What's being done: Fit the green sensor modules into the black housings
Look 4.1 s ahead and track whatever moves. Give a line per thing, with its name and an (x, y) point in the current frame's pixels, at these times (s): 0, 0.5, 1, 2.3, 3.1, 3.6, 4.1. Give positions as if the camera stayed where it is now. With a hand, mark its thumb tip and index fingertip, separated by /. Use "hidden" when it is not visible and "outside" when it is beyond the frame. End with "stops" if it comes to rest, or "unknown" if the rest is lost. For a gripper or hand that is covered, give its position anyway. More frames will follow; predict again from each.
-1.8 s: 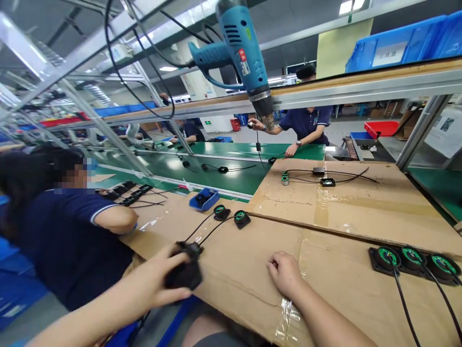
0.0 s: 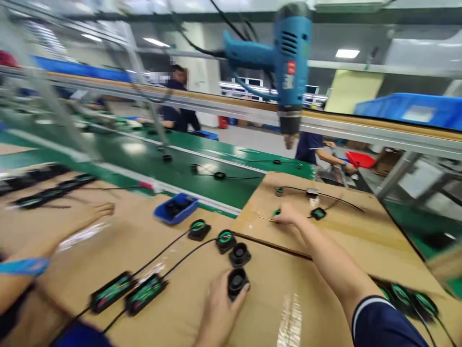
black square housing: (237, 282) (241, 284) (241, 284) (242, 281) (235, 292) (250, 296) (252, 300)
green sensor module with cable: (277, 214) (289, 318) (282, 320) (268, 295) (258, 298) (276, 290) (259, 302)
left hand: (246, 284)/(238, 271) (290, 346)/(287, 299) (288, 335)/(292, 311) (244, 292)/(239, 268) (252, 298)/(246, 282) (273, 289)/(272, 282) (253, 312)/(256, 286)
right hand: (278, 219)/(281, 218) (293, 331)/(289, 298) (321, 249)/(329, 231) (262, 305)/(267, 288) (256, 315)/(263, 298) (266, 314)/(272, 288) (259, 319)/(262, 293)

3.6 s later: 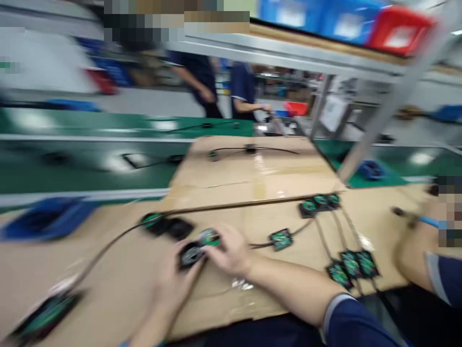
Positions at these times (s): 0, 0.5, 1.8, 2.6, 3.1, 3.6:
green sensor module with cable: (210, 237) (197, 255) (195, 255) (196, 253) (198, 255) (199, 257)
left hand: (211, 238)/(212, 234) (198, 263)/(192, 244) unknown
right hand: (196, 258)/(202, 238) (195, 265)/(191, 246) (187, 271)/(193, 257) (186, 268)/(190, 257) unknown

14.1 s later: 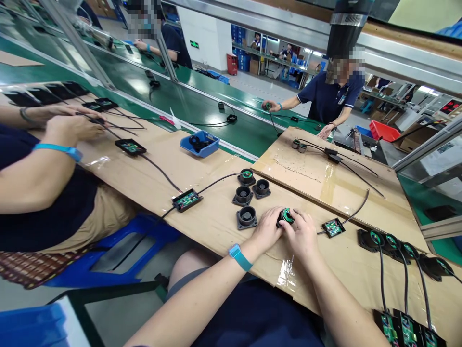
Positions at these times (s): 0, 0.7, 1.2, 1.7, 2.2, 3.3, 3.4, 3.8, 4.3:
black square housing: (282, 219) (284, 220) (284, 220) (284, 220) (284, 220) (334, 224) stops
green sensor module with cable: (287, 216) (289, 216) (288, 216) (286, 216) (285, 216) (335, 221) stops
green sensor module with cable: (302, 147) (302, 147) (302, 147) (302, 147) (302, 147) (302, 147) (302, 147) (299, 143) (283, 198)
left hand: (282, 223)/(287, 210) (288, 231)/(288, 210) (298, 245)/(283, 202) unknown

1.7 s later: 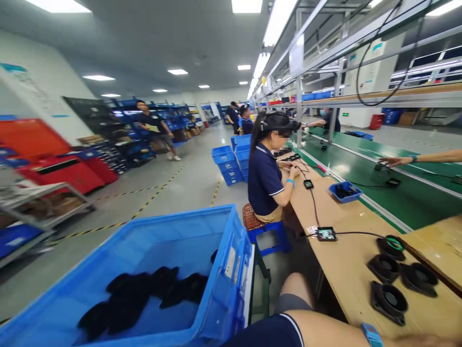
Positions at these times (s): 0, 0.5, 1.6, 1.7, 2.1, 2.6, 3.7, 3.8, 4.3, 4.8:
black square housing: (388, 301) (388, 301) (382, 296) (381, 293) (381, 290) (384, 293) (405, 330) (402, 328) (404, 334) (407, 324)
green sensor module with cable: outside outside outside outside outside outside (419, 335) (414, 332) (410, 333) (416, 324)

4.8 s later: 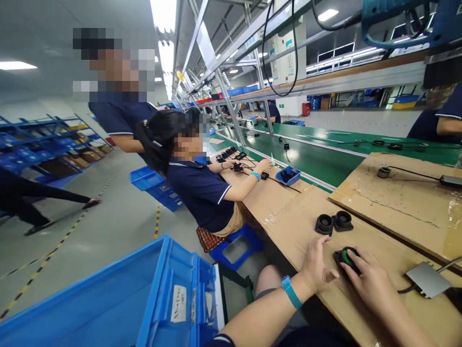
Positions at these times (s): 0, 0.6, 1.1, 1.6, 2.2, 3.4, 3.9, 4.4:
black square housing: (345, 259) (348, 256) (348, 260) (287, 214) (302, 188) stops
green sensor module with cable: (349, 256) (352, 255) (348, 258) (293, 213) (302, 186) stops
black square housing: (324, 225) (324, 225) (324, 225) (324, 225) (324, 225) (327, 221) (347, 250) (349, 253)
green sensor module with cable: (384, 173) (384, 173) (384, 173) (384, 173) (384, 173) (377, 193) (393, 289) (387, 289)
left hand: (341, 281)/(330, 236) (330, 265)/(327, 236) (355, 268)/(354, 250) (293, 216)/(287, 205) (301, 188)/(304, 180) (334, 231)/(326, 207) (356, 259)/(347, 239) (390, 306)/(399, 278)
right hand: (348, 263)/(348, 252) (349, 264)/(347, 251) (418, 311)/(406, 268) (336, 291)/(334, 265) (383, 208)/(381, 203) (379, 197)/(381, 195) (392, 295)/(395, 279) (393, 288)/(398, 299)

